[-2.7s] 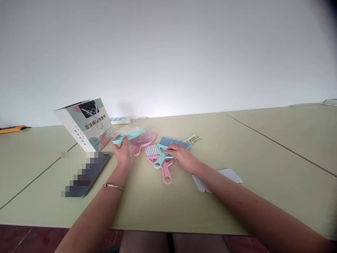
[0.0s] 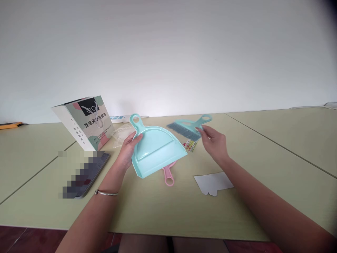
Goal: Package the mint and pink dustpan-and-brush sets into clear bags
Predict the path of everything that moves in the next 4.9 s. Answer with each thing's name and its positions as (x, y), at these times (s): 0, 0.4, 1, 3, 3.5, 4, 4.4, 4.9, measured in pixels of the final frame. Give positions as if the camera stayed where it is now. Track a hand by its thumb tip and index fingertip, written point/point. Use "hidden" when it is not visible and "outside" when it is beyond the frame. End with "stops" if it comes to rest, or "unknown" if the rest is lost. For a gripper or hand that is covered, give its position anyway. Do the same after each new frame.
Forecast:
mint dustpan: (155, 149) (150, 146) (157, 159) hidden hidden (166, 157) (164, 152) (179, 148)
mint brush with blue bristles: (189, 127) (202, 121) (169, 157) hidden hidden (162, 153) (160, 149) (175, 144)
printed label card with white back: (213, 183) (213, 183) (213, 183) (219, 182) (199, 147) (175, 154) (163, 148) (175, 144)
clear plastic bag: (121, 135) (121, 135) (121, 135) (121, 135) (121, 135) (121, 135) (121, 135) (131, 133)
left hand: (144, 135)/(144, 133) (139, 133)/(138, 132) (161, 143)/(161, 140) unknown
right hand: (199, 130)/(196, 129) (214, 123)/(212, 117) (176, 145)/(170, 139) (211, 186)/(204, 168) (191, 142)/(189, 144) (159, 196)/(152, 160) (181, 147)/(195, 130) (181, 144)/(179, 139)

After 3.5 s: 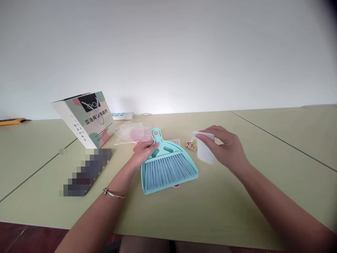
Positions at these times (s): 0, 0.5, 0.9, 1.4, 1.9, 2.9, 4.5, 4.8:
mint dustpan: hidden (167, 156) (165, 151) (181, 147) (179, 151) (180, 151) (174, 147) (172, 148)
mint brush with blue bristles: hidden (164, 152) (161, 148) (177, 143) (175, 148) (177, 151) (173, 145) (171, 146)
printed label card with white back: (204, 147) (177, 153) (166, 147) (178, 143) (177, 147) (176, 147) (170, 142) (169, 143)
clear plastic bag: (133, 132) (133, 132) (133, 132) (131, 130) (140, 128) (157, 126) (170, 123) (170, 129)
right hand: (195, 141)/(193, 143) (159, 197)/(152, 159) (184, 146)/(199, 128) (183, 143)/(181, 138) (183, 144)/(180, 138) (181, 147)/(179, 142) (186, 143)/(182, 139) (182, 146)/(179, 144)

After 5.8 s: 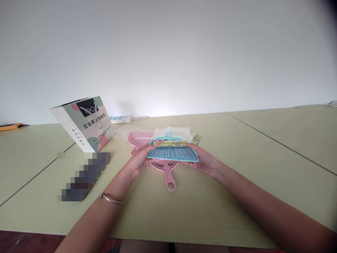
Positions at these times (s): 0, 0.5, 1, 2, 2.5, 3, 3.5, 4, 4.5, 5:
mint dustpan: (172, 149) (171, 142) (172, 137) (174, 139) (173, 137) (169, 136) (166, 139) (163, 137) (167, 136) (207, 129)
mint brush with blue bristles: (172, 148) (171, 141) (172, 136) (174, 137) (173, 134) (170, 132) (167, 136) (164, 135) (168, 134) (206, 127)
printed label card with white back: (168, 143) (169, 136) (172, 131) (174, 134) (173, 133) (170, 134) (167, 139) (164, 138) (168, 138) (209, 128)
clear plastic bag: (172, 134) (171, 131) (172, 134) (174, 139) (173, 137) (169, 135) (166, 140) (163, 138) (167, 137) (207, 129)
left hand: (159, 146)/(161, 144) (156, 148)/(157, 139) (155, 143)/(153, 147) (156, 142)/(154, 144) (162, 150)/(161, 139) (157, 142)/(146, 125) (150, 140)/(145, 135) (147, 139)/(142, 137) (149, 140)/(144, 139) (154, 144)/(157, 143)
right hand: (184, 144)/(180, 145) (181, 151)/(182, 145) (183, 143)/(186, 154) (185, 144)/(181, 140) (184, 148)/(180, 138) (181, 148)/(177, 142) (173, 170)/(188, 130) (171, 174)/(183, 131) (182, 147)/(183, 132) (223, 132)/(223, 123)

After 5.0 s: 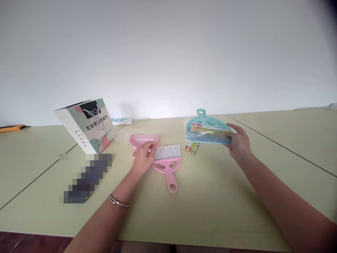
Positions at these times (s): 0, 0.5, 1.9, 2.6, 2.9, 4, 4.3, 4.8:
mint dustpan: (207, 131) (223, 141) (226, 143) stops
mint brush with blue bristles: (207, 129) (222, 140) (225, 141) stops
pink dustpan: (144, 141) (141, 141) (151, 140) (160, 146) (163, 161) (169, 177) (170, 174) (161, 169)
pink brush with white bristles: (166, 162) (166, 162) (166, 162) (181, 161) (178, 161) (168, 171) (168, 168) (160, 163)
printed label card with white back: (210, 130) (222, 140) (227, 143) stops
clear plastic bag: (208, 131) (222, 140) (227, 143) stops
left hand: (156, 146)/(158, 145) (136, 150)/(129, 148) (138, 139)/(138, 133) (151, 140)/(154, 132) (168, 149)/(172, 142) (166, 149)/(159, 158) (164, 148)/(163, 154) (157, 145)/(157, 150)
right hand: (224, 134)/(223, 125) (238, 143)/(241, 133) (180, 160)/(175, 159) (194, 149)/(189, 148) (184, 148)/(181, 147) (173, 157)/(168, 157) (186, 144)/(181, 146) (185, 155)/(178, 150)

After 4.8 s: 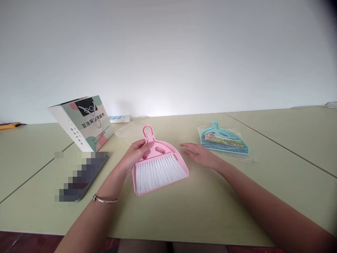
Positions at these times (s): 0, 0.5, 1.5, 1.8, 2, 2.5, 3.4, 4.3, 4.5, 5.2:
pink dustpan: (158, 167) (155, 199) (160, 164) (162, 164) (162, 160) (176, 152) (178, 155) (179, 147) (177, 148) (176, 148)
pink brush with white bristles: (157, 162) (156, 192) (158, 157) (161, 158) (160, 154) (172, 148) (175, 153) (175, 143) stops
printed label card: hidden hidden (165, 167) (167, 165) (166, 160) (176, 151) (182, 153) (183, 148) (181, 150) (180, 150)
clear plastic bag: (131, 131) (131, 131) (131, 131) (131, 131) (131, 131) (131, 131) (143, 139) (176, 131) (175, 132) (173, 134)
left hand: (155, 143)/(155, 148) (163, 168)/(160, 170) (157, 142)/(157, 147) (166, 161)/(162, 148) (164, 155)/(159, 144) (160, 142)/(159, 139) (149, 148)/(150, 151) (170, 156)/(172, 157) (170, 157)/(173, 159) (162, 143)/(151, 139)

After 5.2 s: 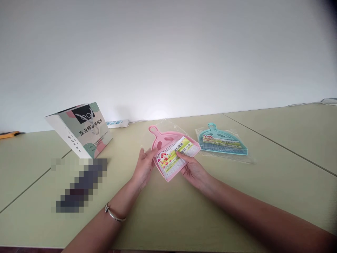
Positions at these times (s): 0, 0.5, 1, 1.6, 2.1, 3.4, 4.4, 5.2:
pink dustpan: (173, 152) (173, 149) (169, 146) (170, 151) (168, 147) (167, 149) (171, 152) (172, 153)
pink brush with white bristles: (170, 147) (170, 144) (167, 141) (169, 146) (167, 145) (166, 147) (170, 147) (171, 149)
printed label card: (175, 154) (174, 151) (171, 149) (170, 150) (169, 147) (167, 148) (173, 151) (172, 153)
clear plastic bag: (166, 139) (170, 136) (165, 131) (169, 139) (166, 144) (166, 148) (171, 151) (172, 153)
left hand: (159, 147)/(148, 144) (169, 160)/(165, 152) (165, 158)/(161, 147) (165, 157)/(164, 150) (161, 155)/(159, 150) (152, 150)/(149, 158) (161, 154)/(162, 150) (160, 157)/(159, 158)
right hand: (175, 152)/(175, 146) (181, 145)/(183, 146) (183, 144)/(191, 144) (185, 144)/(185, 147) (183, 151)/(187, 144) (176, 158)/(180, 156) (182, 148)/(184, 146) (183, 148)/(185, 149)

